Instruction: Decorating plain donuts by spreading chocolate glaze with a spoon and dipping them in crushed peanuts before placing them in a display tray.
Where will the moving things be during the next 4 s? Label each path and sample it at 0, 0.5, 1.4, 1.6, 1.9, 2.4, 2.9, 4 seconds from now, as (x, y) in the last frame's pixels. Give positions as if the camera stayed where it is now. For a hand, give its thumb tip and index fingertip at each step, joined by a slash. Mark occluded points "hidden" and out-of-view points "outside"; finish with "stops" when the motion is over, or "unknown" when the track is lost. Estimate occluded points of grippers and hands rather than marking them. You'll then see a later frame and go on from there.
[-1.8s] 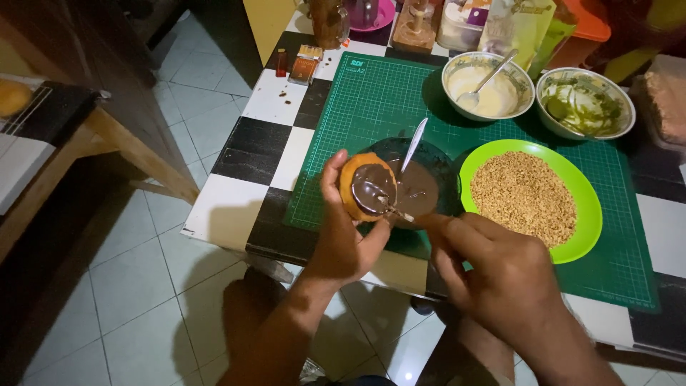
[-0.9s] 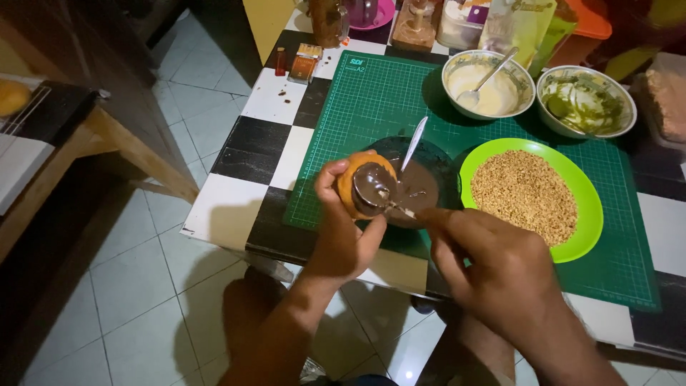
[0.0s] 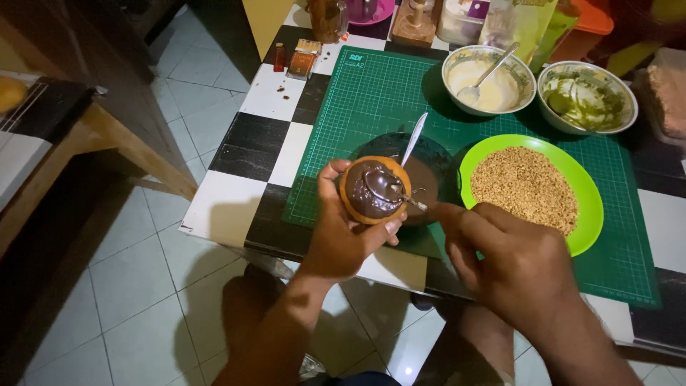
left hand: (395, 224)/(358, 169) (392, 226)/(364, 162) (384, 217)/(350, 166) (389, 217)/(346, 168) (390, 217)/(344, 157) (390, 220)/(362, 157) (390, 220)/(358, 158) (390, 218)/(355, 160)
right hand: (454, 233)/(433, 211) (454, 228)/(436, 212) (453, 232)/(433, 211) (457, 229)/(435, 209) (451, 233)/(428, 214) (459, 228)/(434, 210) (457, 234)/(433, 216) (450, 246)/(427, 221)

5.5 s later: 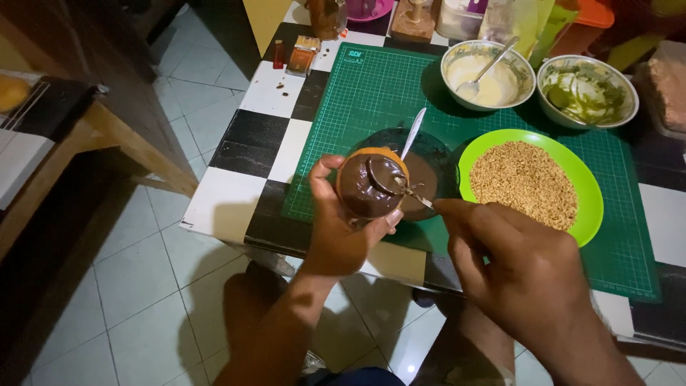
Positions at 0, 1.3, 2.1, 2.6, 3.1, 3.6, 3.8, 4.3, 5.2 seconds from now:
chocolate-glazed donut: (372, 183) (370, 185) (372, 183) (370, 183) (367, 183) (368, 187) (391, 195) (486, 267) (538, 272)
metal glazing spoon: (415, 195) (416, 199) (415, 197) (414, 197) (414, 213) (448, 181) (446, 189) (443, 209) (443, 209)
left hand: (395, 218)/(349, 167) (388, 219)/(347, 173) (396, 218)/(355, 163) (399, 218)/(352, 165) (394, 218)/(348, 165) (396, 221)/(347, 166) (411, 233)/(367, 171) (502, 312)/(477, 230) (519, 329)/(497, 239)
right hand: (462, 231)/(437, 210) (465, 232)/(439, 212) (457, 239)/(435, 214) (452, 234)/(432, 211) (454, 248)/(435, 226) (465, 205)/(457, 192) (436, 208)/(438, 203) (522, 278)/(493, 247) (574, 296)/(554, 257)

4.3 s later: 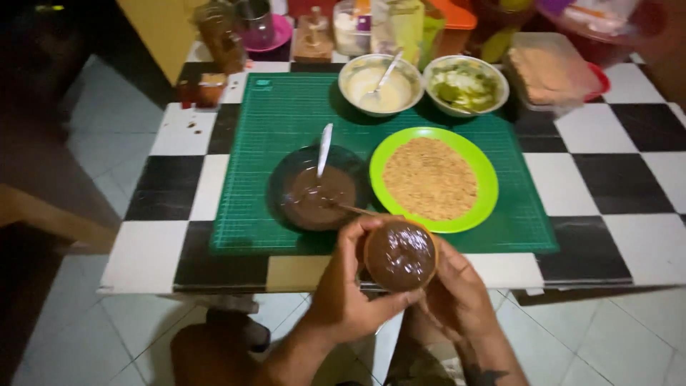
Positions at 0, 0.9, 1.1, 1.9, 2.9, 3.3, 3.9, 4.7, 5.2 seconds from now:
chocolate-glazed donut: (401, 255) (454, 248) (483, 183) (438, 177) (435, 178) (438, 176) (466, 152) (465, 159) (460, 158)
left hand: (415, 293)/(380, 224) (434, 304)/(403, 228) (365, 268)/(347, 230) (265, 231)/(230, 205) (263, 231)/(229, 205) (263, 231)/(229, 205) (261, 231)/(228, 205) (261, 231)/(230, 205) (257, 231)/(239, 206)
right hand: (436, 257)/(412, 235) (482, 262)/(465, 231) (485, 198)/(498, 179) (439, 180)/(439, 165) (434, 187)/(437, 162) (435, 185)/(440, 157) (488, 147)/(462, 141) (487, 150)/(461, 154) (478, 145)/(454, 145)

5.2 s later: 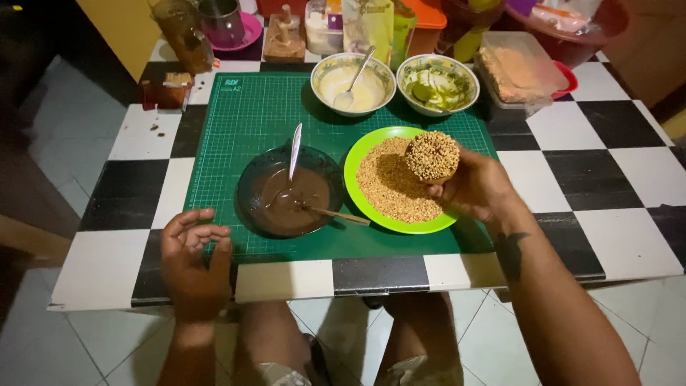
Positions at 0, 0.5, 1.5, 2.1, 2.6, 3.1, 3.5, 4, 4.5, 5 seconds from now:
chocolate-glazed donut: (432, 158) (420, 155) (416, 155) (441, 150) (411, 140) (403, 87) outside outside outside outside
left hand: (221, 239)/(200, 213) (223, 239)/(193, 214) (224, 241)/(190, 214) (226, 240)/(200, 217) (348, 187)/(335, 142) (403, 89)/(384, 55) outside outside outside outside
right hand: (449, 144)/(426, 145) (429, 152)/(424, 135) (430, 146)/(422, 136) (459, 140)/(440, 140) (428, 127)/(406, 127) (420, 76)/(400, 86) (457, 22)/(429, 12) outside outside outside

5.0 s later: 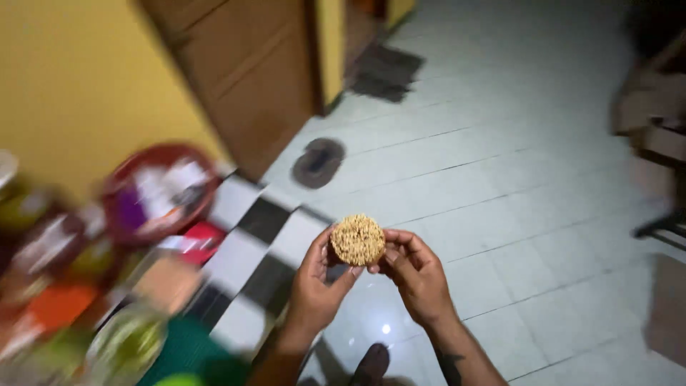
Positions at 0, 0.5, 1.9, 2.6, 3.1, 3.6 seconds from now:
chocolate-glazed donut: (358, 240) (524, 170) outside outside outside outside
left hand: (359, 270)/(338, 230) (537, 165)/(531, 140) outside outside outside outside
right hand: (389, 253)/(383, 240) (565, 172)/(559, 164) outside outside outside outside

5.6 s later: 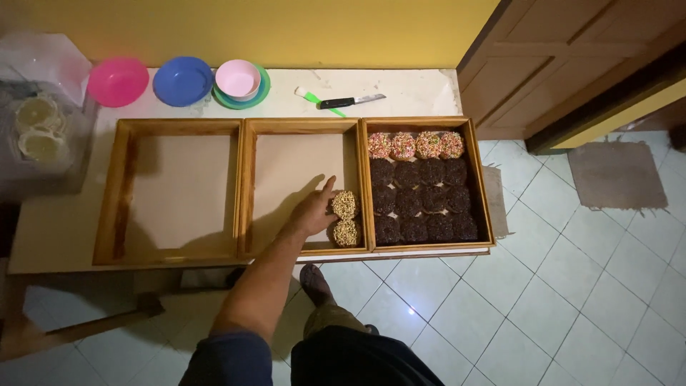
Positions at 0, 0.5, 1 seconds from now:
left hand: (334, 221)/(332, 177) (318, 233)/(308, 203) (266, 374)/(267, 362)

